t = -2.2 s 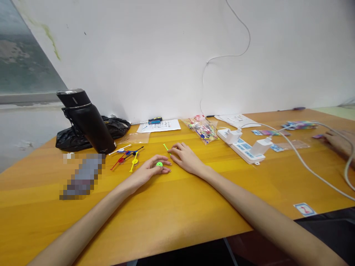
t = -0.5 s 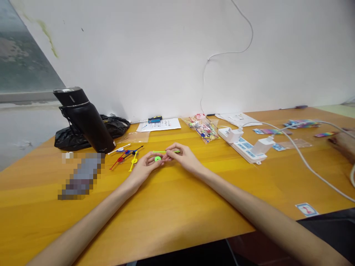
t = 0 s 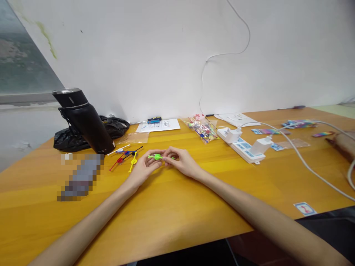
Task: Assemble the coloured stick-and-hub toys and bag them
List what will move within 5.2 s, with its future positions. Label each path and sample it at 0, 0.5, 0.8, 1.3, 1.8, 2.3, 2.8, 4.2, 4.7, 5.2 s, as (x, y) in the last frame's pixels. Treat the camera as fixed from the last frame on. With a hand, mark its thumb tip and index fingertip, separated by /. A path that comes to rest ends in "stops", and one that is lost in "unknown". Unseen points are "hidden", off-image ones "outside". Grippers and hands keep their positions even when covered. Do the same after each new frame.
green round hub: (158, 157) (160, 158) (160, 159) (160, 160) (161, 162) (161, 161) (162, 166) (160, 156) (156, 152) (165, 146)
green stick: (161, 157) (158, 160) (159, 161) (160, 163) (161, 163) (161, 163) (164, 167) (160, 158) (157, 153) (166, 147)
left hand: (165, 162)/(164, 153) (165, 163)/(166, 154) (165, 162)/(168, 154) (165, 163)/(169, 157) (165, 164)/(169, 157) (165, 164)/(170, 157) (168, 168)/(173, 161) (162, 158)/(163, 152) (158, 154)/(159, 150) (159, 155)/(159, 150)
right hand: (162, 159)/(164, 160) (164, 162)/(164, 161) (163, 163)/(164, 162) (163, 164)/(164, 162) (162, 164)/(164, 154) (161, 166)/(161, 157) (163, 171)/(160, 162) (168, 154)/(167, 153) (160, 167)/(161, 169) (163, 157)/(165, 162)

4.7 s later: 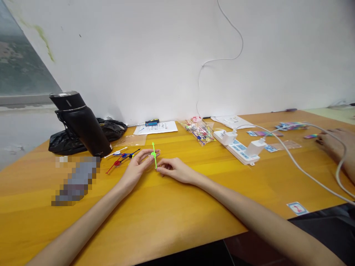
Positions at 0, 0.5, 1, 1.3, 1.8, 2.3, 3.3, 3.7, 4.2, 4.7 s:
green round hub: (154, 154) (163, 149) (156, 161) (133, 152) hidden hidden (128, 168) stops
green stick: (155, 156) (163, 150) (154, 160) (132, 149) (125, 165) (117, 180) (125, 169) stops
left hand: (155, 156)/(156, 152) (156, 158)/(156, 152) (156, 158)/(157, 158) (136, 146)/(136, 153) (130, 159)/(126, 164) (130, 158)/(126, 161) (160, 173)/(159, 176) (160, 173)/(160, 176) (145, 148)/(146, 134) (144, 146)/(142, 137)
right hand: (157, 169)/(158, 171) (160, 160)/(162, 165) (158, 171)/(161, 175) (159, 170)/(159, 175) (159, 171)/(158, 176) (159, 171)/(159, 176) (165, 164)/(172, 170) stops

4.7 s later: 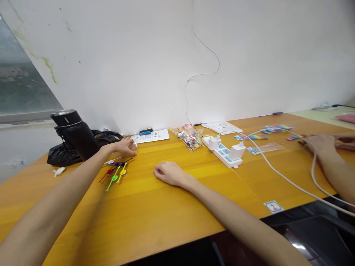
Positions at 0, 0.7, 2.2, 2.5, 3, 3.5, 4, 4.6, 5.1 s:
clear plastic bag: (131, 146) (133, 148) (150, 165) (145, 169) (143, 171) (141, 171) (142, 171) (143, 177) (143, 180)
left hand: (137, 154)/(136, 146) (135, 160)/(142, 145) (158, 175)/(160, 153) (151, 180)/(154, 156) (147, 182)/(151, 160) (145, 181)/(147, 164) (145, 181)/(148, 164) (152, 188)/(157, 165) (153, 191)/(158, 168)
right hand: (156, 172)/(160, 176) (156, 172)/(159, 175) (162, 163)/(154, 166) (159, 168)/(152, 170) (153, 175)/(152, 176) (156, 172)/(153, 174) (155, 174)/(146, 178) (150, 184)/(144, 180) (148, 190)/(142, 186)

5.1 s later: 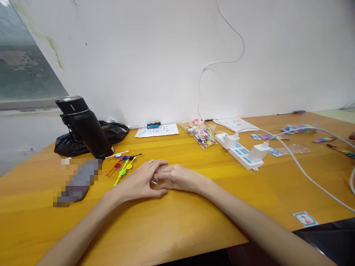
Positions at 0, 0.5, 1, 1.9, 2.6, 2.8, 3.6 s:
clear plastic bag: (156, 180) (157, 172) (162, 173) (154, 165) (142, 163) (141, 164) (145, 162)
black stick-and-hub toy: (132, 158) (132, 158) (132, 158) (154, 129) (151, 137) (142, 156) (143, 161)
left hand: (164, 191)/(170, 166) (162, 184)/(165, 164) (163, 181)/(167, 161) (160, 169)/(158, 151) (152, 155)/(148, 143) (151, 154)/(147, 144) (157, 162)/(150, 144)
right hand: (158, 189)/(151, 184) (170, 170)/(161, 175) (167, 157)/(164, 156) (160, 121)/(162, 126) (154, 126)/(159, 132) (142, 139)/(150, 145) (146, 147)/(146, 151)

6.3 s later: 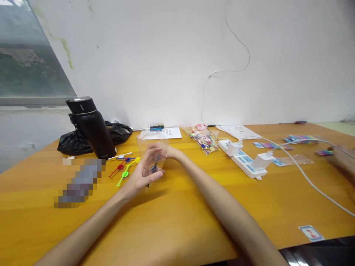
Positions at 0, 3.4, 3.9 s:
green round hub: (125, 174) (119, 151) (157, 149)
green stick: (124, 175) (122, 151) (157, 152)
clear plastic bag: (153, 155) hidden (156, 164)
yellow stick-and-hub toy: (136, 160) hidden (159, 170)

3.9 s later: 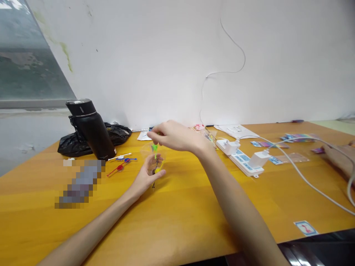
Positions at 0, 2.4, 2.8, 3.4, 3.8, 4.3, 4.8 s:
green round hub: (155, 148) (151, 173) (151, 172) hidden hidden hidden (156, 173)
green stick: (155, 151) (152, 166) (152, 167) (152, 171) (152, 170) (152, 172) (155, 171)
yellow stick-and-hub toy: (158, 170) (160, 170) (157, 170) (157, 174) (156, 177) (160, 171) (163, 170)
red stick-and-hub toy: (120, 168) hidden (121, 145) (157, 155) (154, 164) (155, 167) (159, 166)
right hand: (152, 133)/(163, 145) (116, 174)/(112, 181) (126, 133)/(115, 137) (160, 140)/(154, 141) (159, 149)/(150, 154) (161, 148)/(152, 145) (164, 136)/(160, 138)

